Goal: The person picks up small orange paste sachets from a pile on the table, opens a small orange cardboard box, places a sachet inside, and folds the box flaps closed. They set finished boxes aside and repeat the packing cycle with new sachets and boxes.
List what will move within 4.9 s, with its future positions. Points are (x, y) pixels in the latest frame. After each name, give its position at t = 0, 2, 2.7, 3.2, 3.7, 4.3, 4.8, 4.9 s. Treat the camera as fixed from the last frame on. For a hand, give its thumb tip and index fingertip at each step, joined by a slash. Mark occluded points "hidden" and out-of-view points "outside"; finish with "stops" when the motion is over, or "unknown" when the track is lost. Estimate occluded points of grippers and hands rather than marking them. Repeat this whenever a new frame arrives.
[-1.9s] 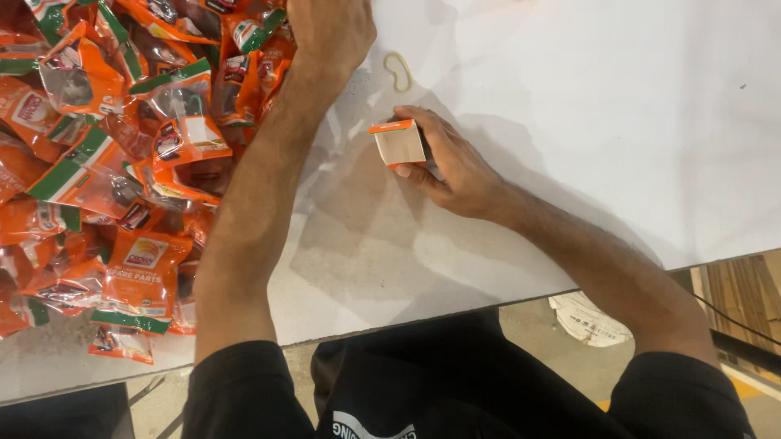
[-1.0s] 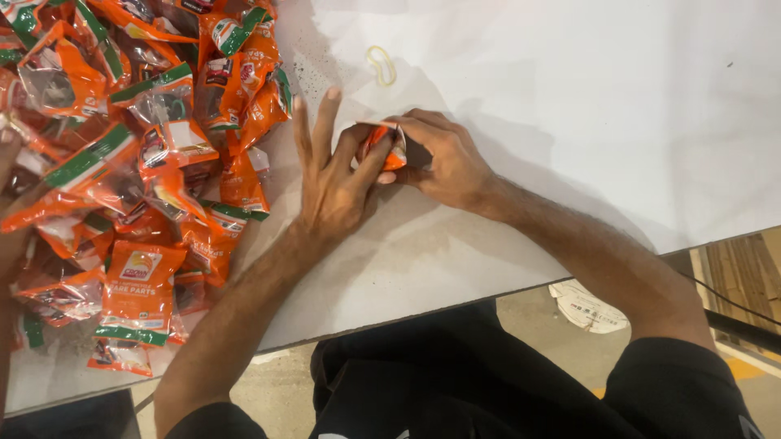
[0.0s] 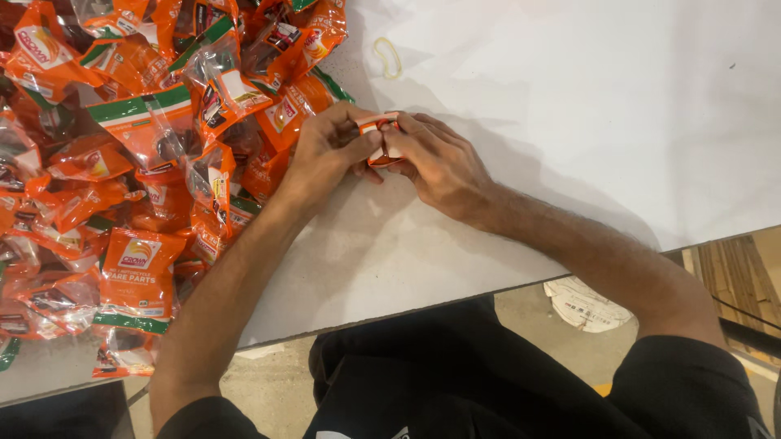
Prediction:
small orange cardboard box: (382, 139) outside stops
small orange cardboard box: hidden hidden (392, 141) (403, 154) (392, 143) (375, 134) (389, 143) (390, 149)
orange plastic sachet: hidden hidden (328, 75) (367, 139) (387, 142) (370, 139) hidden hidden
right hand: (389, 166)/(388, 136) (389, 150)/(440, 48) (404, 163)/(406, 77) (407, 189)/(383, 108) (397, 178)/(383, 110) (404, 170)/(384, 125) (399, 170)/(397, 142) (400, 171)/(404, 132)

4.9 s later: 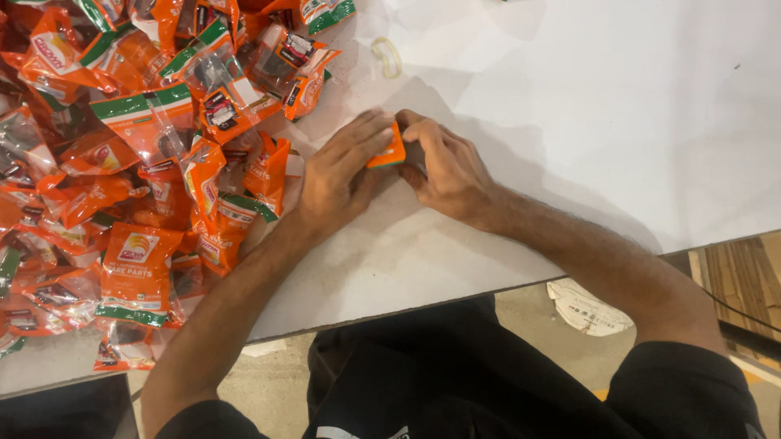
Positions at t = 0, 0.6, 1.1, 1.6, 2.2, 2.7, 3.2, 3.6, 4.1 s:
small orange cardboard box: (387, 145) (379, 141) (452, 19) stops
small orange cardboard box: hidden hidden hidden (398, 174) (381, 180) (365, 181) (358, 172) (358, 179) (359, 180)
orange plastic sachet: hidden hidden hidden hidden (367, 198) (362, 186) (361, 175) (359, 187) hidden
left hand: (381, 168)/(386, 133) (396, 184)/(391, 163) outside (350, 211)/(350, 180) (368, 225)/(351, 223) (373, 205)/(369, 182) (372, 177)/(361, 167) (347, 179)/(362, 166) (355, 181)/(358, 157)
right hand: (400, 169)/(404, 130) (404, 158)/(403, 105) (384, 152)/(396, 86) (385, 205)/(367, 171) (397, 212)/(366, 184) (379, 216)/(360, 153) (375, 206)/(386, 144) (384, 202)/(365, 166) (385, 199)/(365, 168)

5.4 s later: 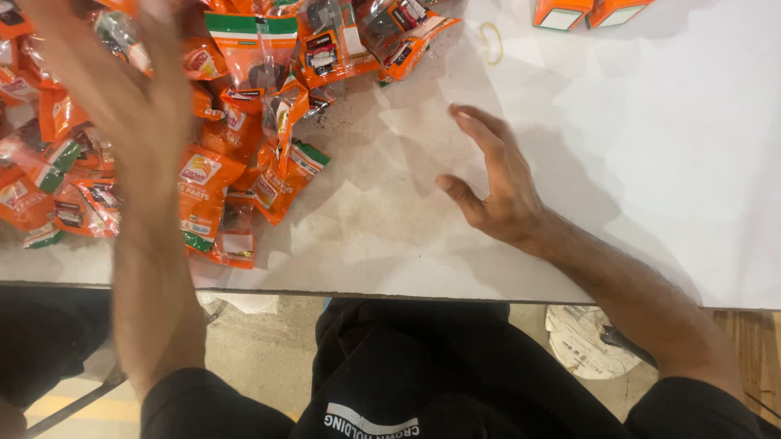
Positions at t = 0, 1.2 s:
orange plastic sachet: (288, 179) (434, 170)
left hand: (231, 65)/outside (430, 197)/(433, 176)
right hand: (436, 183)/(460, 113) (438, 200)/(444, 156)

